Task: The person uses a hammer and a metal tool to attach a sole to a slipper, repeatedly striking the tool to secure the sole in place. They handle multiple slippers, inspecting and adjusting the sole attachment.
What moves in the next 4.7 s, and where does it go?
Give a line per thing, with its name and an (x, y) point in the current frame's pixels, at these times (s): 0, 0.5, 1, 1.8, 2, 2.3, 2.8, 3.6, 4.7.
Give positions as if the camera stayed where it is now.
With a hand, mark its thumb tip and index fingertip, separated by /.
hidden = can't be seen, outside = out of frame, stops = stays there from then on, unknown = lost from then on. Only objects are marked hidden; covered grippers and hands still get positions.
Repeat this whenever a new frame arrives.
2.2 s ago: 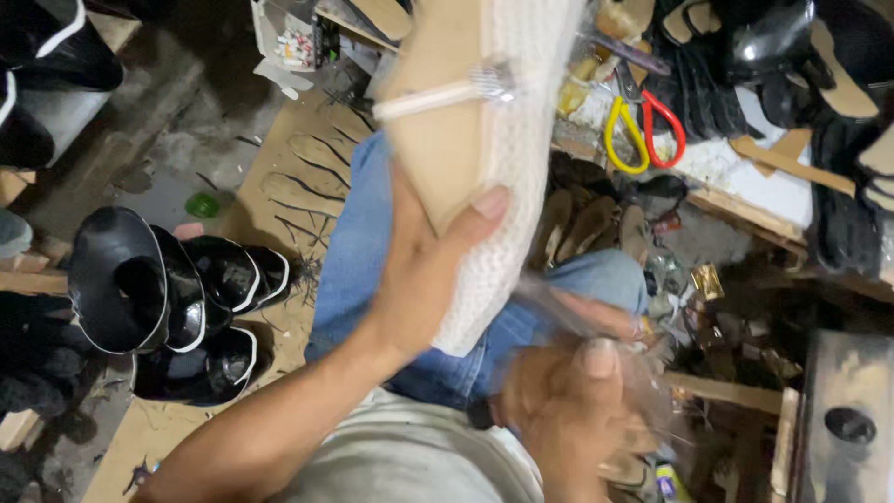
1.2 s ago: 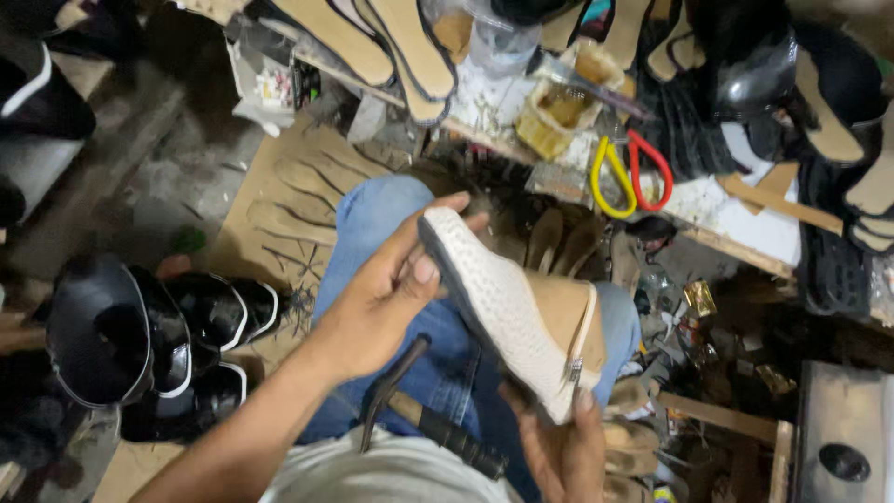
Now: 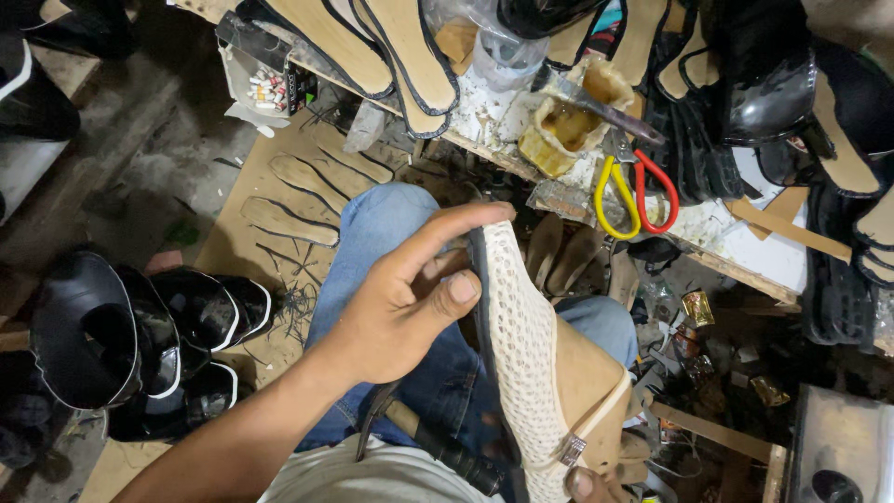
white woven slipper on a last: (545, 361) (548, 319) (555, 288) (558, 288) (503, 305) (493, 314) (444, 335) (397, 309) (468, 292)
left hand: (476, 285)/(499, 211) (481, 267)/(482, 197) (492, 348)/(493, 280) (508, 391)/(485, 248) (434, 254)/(445, 182) (421, 270)/(442, 190) (351, 182)/(425, 187) (260, 154)/(356, 183) (443, 275)/(469, 261)
right hand: (560, 438)/(562, 359) (566, 430)/(565, 351) (560, 398)/(560, 332) (554, 415)/(541, 348) (535, 445)/(551, 357) (520, 441)/(551, 361) outside/(576, 370) (482, 421)/(505, 333) (539, 390)/(534, 317)

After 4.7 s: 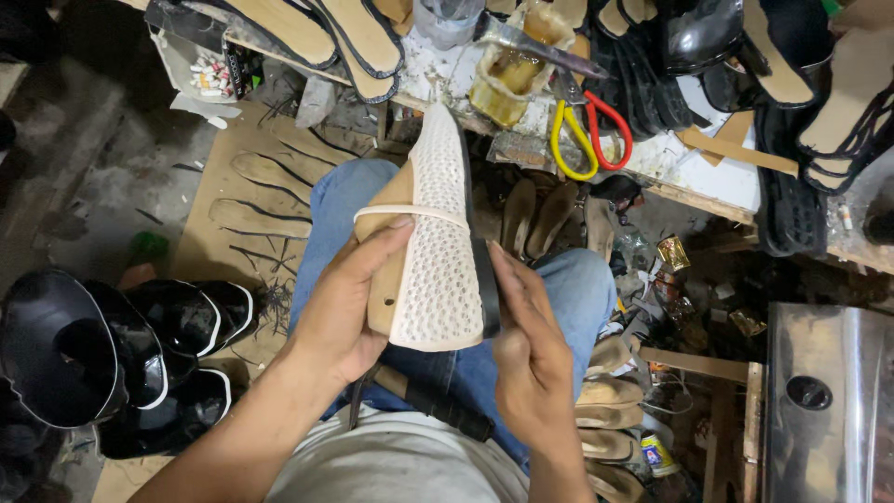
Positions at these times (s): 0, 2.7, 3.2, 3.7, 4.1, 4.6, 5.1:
white woven slipper on a last: (426, 240) outside outside outside hidden hidden hidden
tan woven slipper on a last: hidden outside outside outside (507, 108) (520, 207) (480, 203)
left hand: (403, 231)/(429, 217) outside outside outside (365, 187)/(373, 112) (437, 154)/(515, 158) (386, 127)/(474, 126)

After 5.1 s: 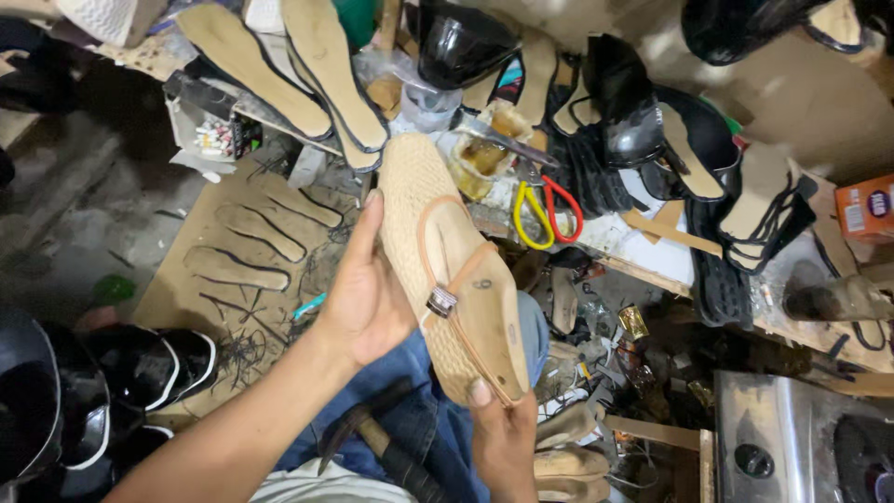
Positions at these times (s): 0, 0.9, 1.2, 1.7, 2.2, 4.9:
tan woven slipper on a last: (450, 268) (642, 436) outside outside outside hidden
left hand: (370, 200)/(446, 204) (492, 305)/(506, 302) (420, 298)/(427, 293) (421, 303)/(423, 300) (434, 309)/(437, 306) unknown
right hand: (475, 376)/(480, 334) outside/(588, 435) outside outside outside outside

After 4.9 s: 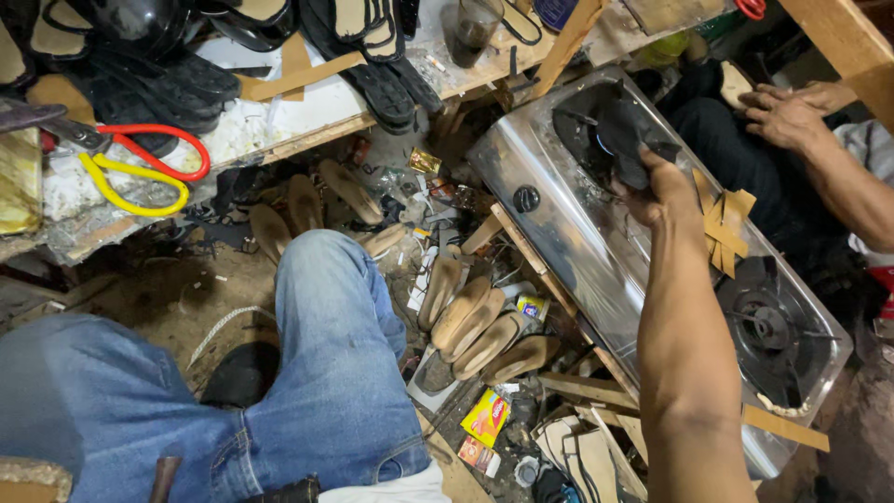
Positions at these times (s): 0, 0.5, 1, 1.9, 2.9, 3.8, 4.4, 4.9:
black rubber sole: (636, 140) (694, 117) (546, 183) outside outside outside outside outside
right hand: (643, 137)/(631, 135) (667, 108)/(669, 112) unknown

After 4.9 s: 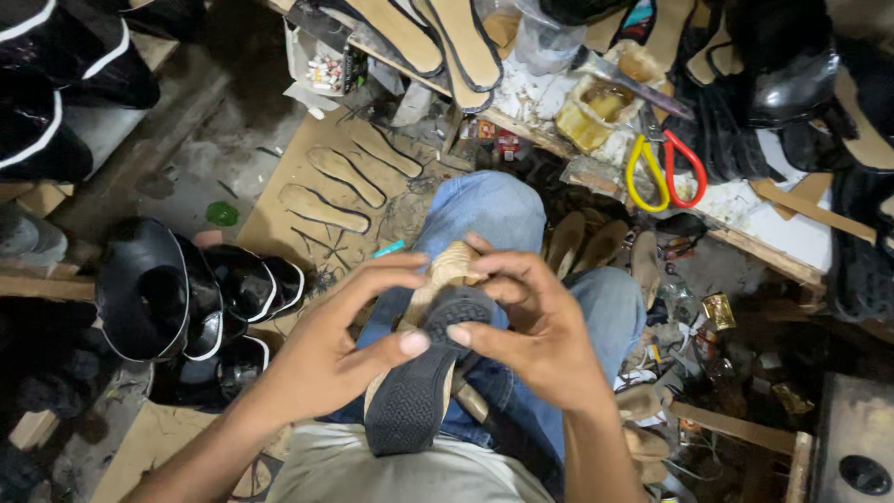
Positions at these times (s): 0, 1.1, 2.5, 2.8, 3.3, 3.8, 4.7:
tan woven slipper on a last: (430, 314) (427, 312) (440, 279) (461, 251) (467, 256) (476, 244) (474, 256)
black rubber sole: (423, 370) (427, 370) (456, 301) (463, 254) (460, 264) (476, 246) (462, 266)
left hand: (413, 347)/(410, 293) (409, 265)/(470, 257) (441, 265)/(435, 234) (460, 236)/(449, 198) (455, 250)/(453, 226) (445, 199)/(449, 193) (462, 253)/(447, 218)
right hand: (461, 336)/(478, 266) (463, 355)/(467, 310) (436, 313)/(512, 279) (463, 263)/(505, 214) (462, 266)/(487, 253) (461, 289)/(498, 229) (488, 290)/(510, 255)

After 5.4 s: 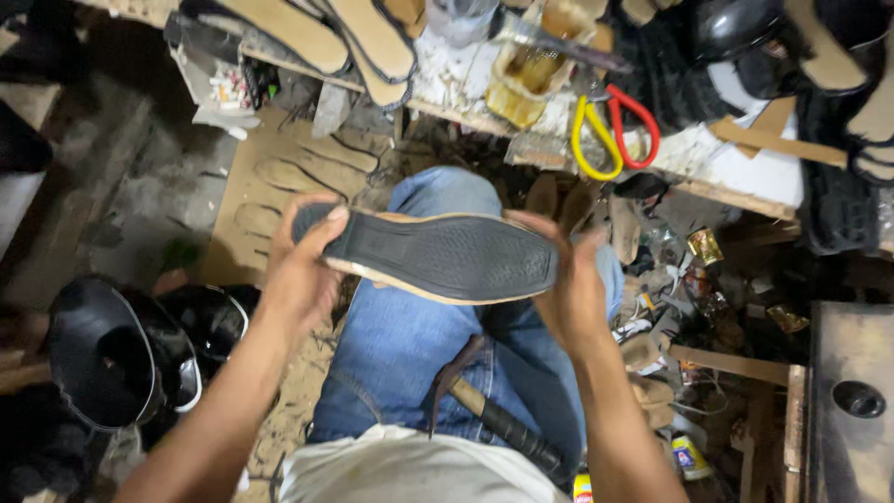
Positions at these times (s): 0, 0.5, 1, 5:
tan woven slipper on a last: (426, 256) (469, 270) (424, 272) outside
black rubber sole: (426, 253) (452, 218) (382, 233) hidden
left hand: (348, 220)/(355, 209) (370, 240)/(439, 177) (402, 260)/(409, 205) unknown
right hand: (544, 245)/(499, 234) (458, 328)/(482, 273) (442, 330)/(475, 250) outside

